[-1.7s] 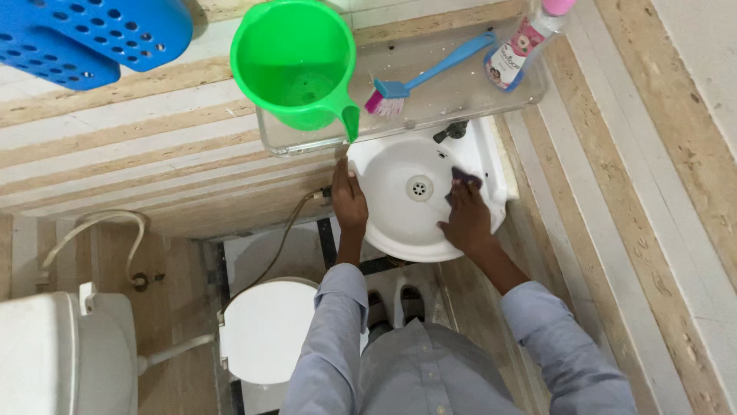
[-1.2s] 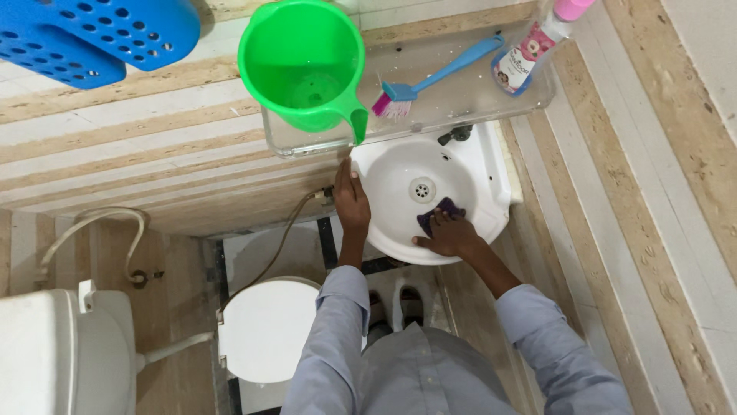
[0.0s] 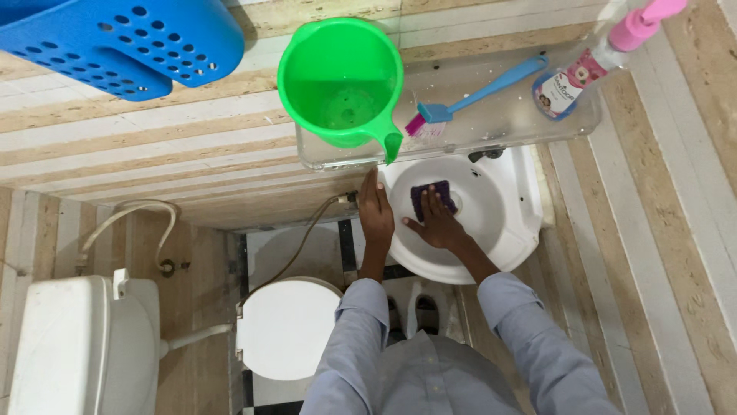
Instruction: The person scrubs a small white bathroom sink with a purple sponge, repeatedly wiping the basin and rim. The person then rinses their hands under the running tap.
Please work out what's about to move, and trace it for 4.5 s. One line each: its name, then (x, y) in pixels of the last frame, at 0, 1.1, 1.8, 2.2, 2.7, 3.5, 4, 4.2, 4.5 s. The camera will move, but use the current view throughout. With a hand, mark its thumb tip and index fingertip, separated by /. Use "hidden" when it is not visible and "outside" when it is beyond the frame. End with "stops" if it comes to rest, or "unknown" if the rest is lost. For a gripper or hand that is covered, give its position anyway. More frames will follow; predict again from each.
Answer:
purple sponge: (432, 198) (424, 208) (418, 239) (421, 255) (424, 257) (422, 260) (460, 268) (474, 271) (503, 267)
left hand: (378, 183)/(375, 168) (377, 185)/(375, 171) (387, 183)/(375, 169) (391, 183)/(376, 168) (393, 182)/(379, 168) (404, 186)/(385, 165) (414, 190)/(393, 164) stops
right hand: (405, 221)/(427, 192) (397, 232)/(415, 204) (394, 263)/(403, 230) (421, 259)/(415, 247) (422, 265)/(426, 253) (400, 289)/(423, 248) (430, 294)/(455, 258) (440, 293)/(469, 258) (463, 282)/(509, 251)

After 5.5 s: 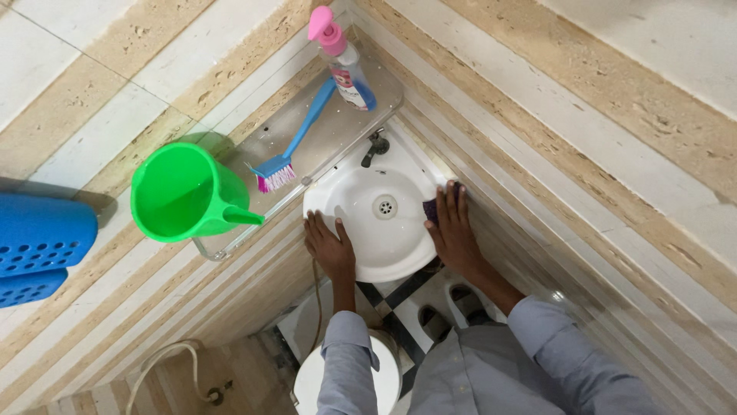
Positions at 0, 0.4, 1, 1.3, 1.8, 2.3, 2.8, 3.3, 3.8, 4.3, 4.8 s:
purple sponge: (440, 205) (445, 217) (444, 236) (439, 253) (403, 271) (403, 266) (386, 278) (375, 284) (353, 274) (336, 251) (327, 231)
left hand: (338, 220)/(316, 212) (339, 219)/(318, 211) (339, 221)/(317, 212) (341, 222)/(318, 213) (336, 223)/(316, 215) (360, 247)/(354, 235) (416, 286)/(393, 262) (409, 294)/(377, 273) (383, 272)/(345, 260) (364, 247)/(322, 240) (357, 230)/(312, 221)
right hand: (426, 221)/(442, 189) (442, 219)/(463, 192) (438, 236)/(457, 222) (436, 247)/(431, 246) (411, 274)/(411, 285) (405, 274)/(402, 293) (422, 256)/(418, 258) (392, 247)/(409, 250) (395, 249)/(411, 249) (394, 244)/(409, 243) (395, 243)/(409, 238)

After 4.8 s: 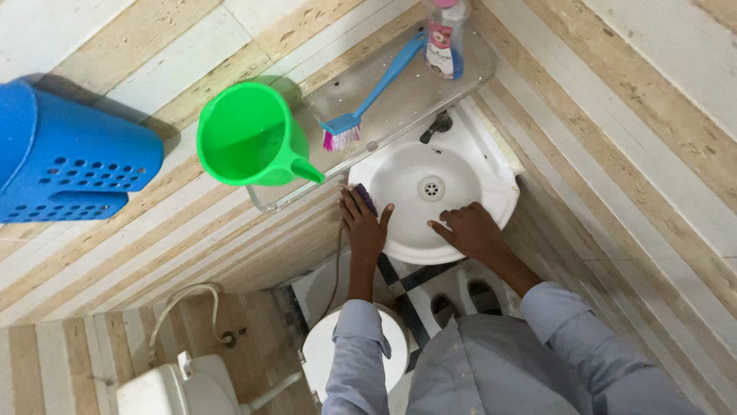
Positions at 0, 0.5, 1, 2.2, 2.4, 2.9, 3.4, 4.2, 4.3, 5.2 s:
purple sponge: (362, 201) (361, 182) (365, 175) (367, 232) (381, 242) (415, 260) (420, 262) (409, 259) (408, 259) (427, 264)
left hand: (393, 205)/(349, 188) (396, 190)/(352, 170) (398, 187)/(355, 164) (416, 239)/(380, 219) (425, 251)/(394, 234) (456, 271)/(426, 249) (466, 281)/(432, 251) (440, 271)/(419, 250) (440, 270)/(420, 251) (476, 276)/(446, 257)
right hand: (432, 227)/(445, 224) (433, 224)/(446, 222) (433, 224)/(447, 223) (431, 235)/(445, 239) (431, 236)/(446, 238) (429, 239)/(444, 240) (428, 241)/(444, 244) (430, 243)/(445, 243) (431, 242)/(445, 244) (431, 236)/(445, 242)

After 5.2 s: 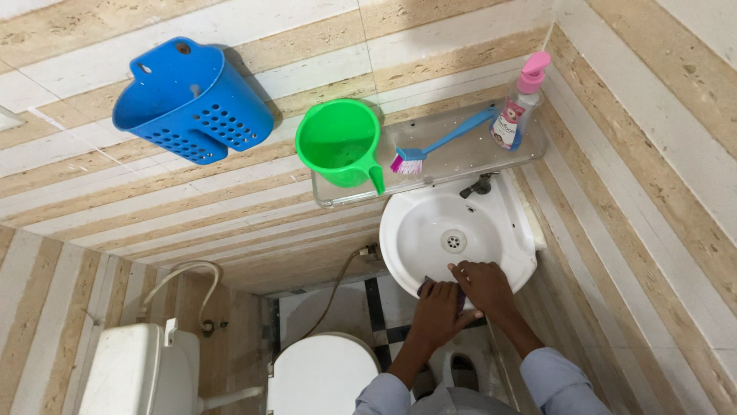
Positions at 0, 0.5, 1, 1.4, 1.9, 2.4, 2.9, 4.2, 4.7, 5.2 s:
purple sponge: (439, 292) (446, 296) (424, 287) (408, 277) (394, 256) (386, 242) (382, 231) (398, 207) (400, 206) (393, 212)
left hand: (483, 315)/(457, 292) (486, 326)/(460, 284) (451, 307)/(434, 278) (432, 291)/(420, 267) (422, 270)/(409, 249) (423, 258)/(400, 233) (422, 251)/(398, 221) (426, 222)/(405, 196) (429, 221)/(407, 194) (422, 234)/(399, 202)

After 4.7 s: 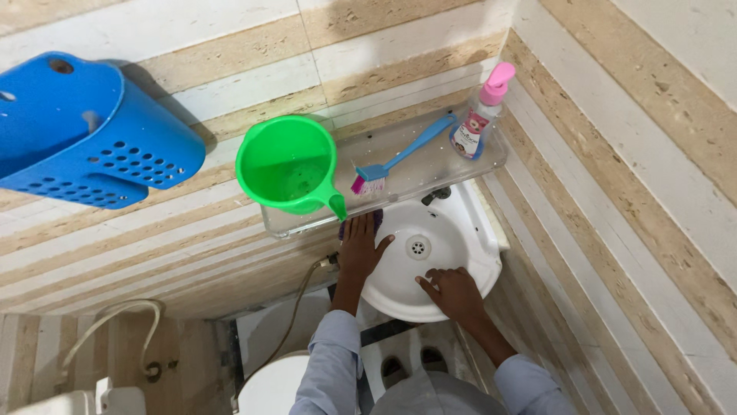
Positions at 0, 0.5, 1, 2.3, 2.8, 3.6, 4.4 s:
purple sponge: (362, 224) (355, 233) (347, 259) (391, 305) (409, 314) (417, 313) (398, 306)
left hand: (394, 237)/(368, 210) (388, 252)/(361, 221) (388, 278)/(360, 247) (429, 329)/(400, 296) (444, 340)/(419, 299) (450, 341)/(431, 299) (433, 329)/(405, 293)

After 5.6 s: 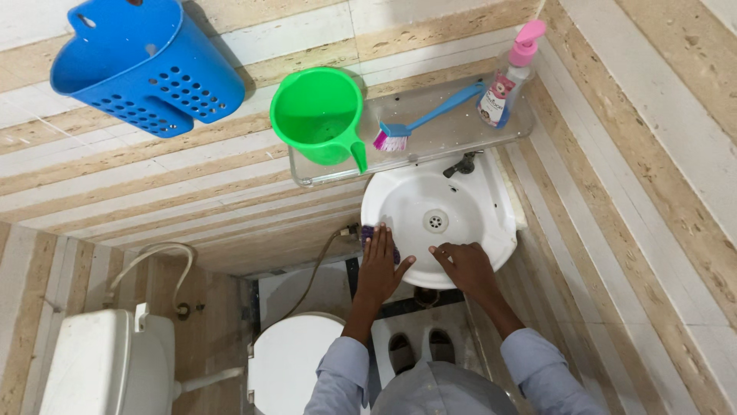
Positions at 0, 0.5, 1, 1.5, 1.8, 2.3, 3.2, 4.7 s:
purple sponge: (377, 240) (372, 230) (371, 219) (373, 211) (374, 203) (380, 194) (383, 192) (375, 243)
left hand: (414, 258)/(386, 229) (410, 248)/(379, 217) (408, 238)/(376, 206) (406, 228)/(376, 197) (406, 222)/(376, 190) (406, 212)/(377, 181) (408, 204)/(381, 183) (411, 264)/(390, 240)

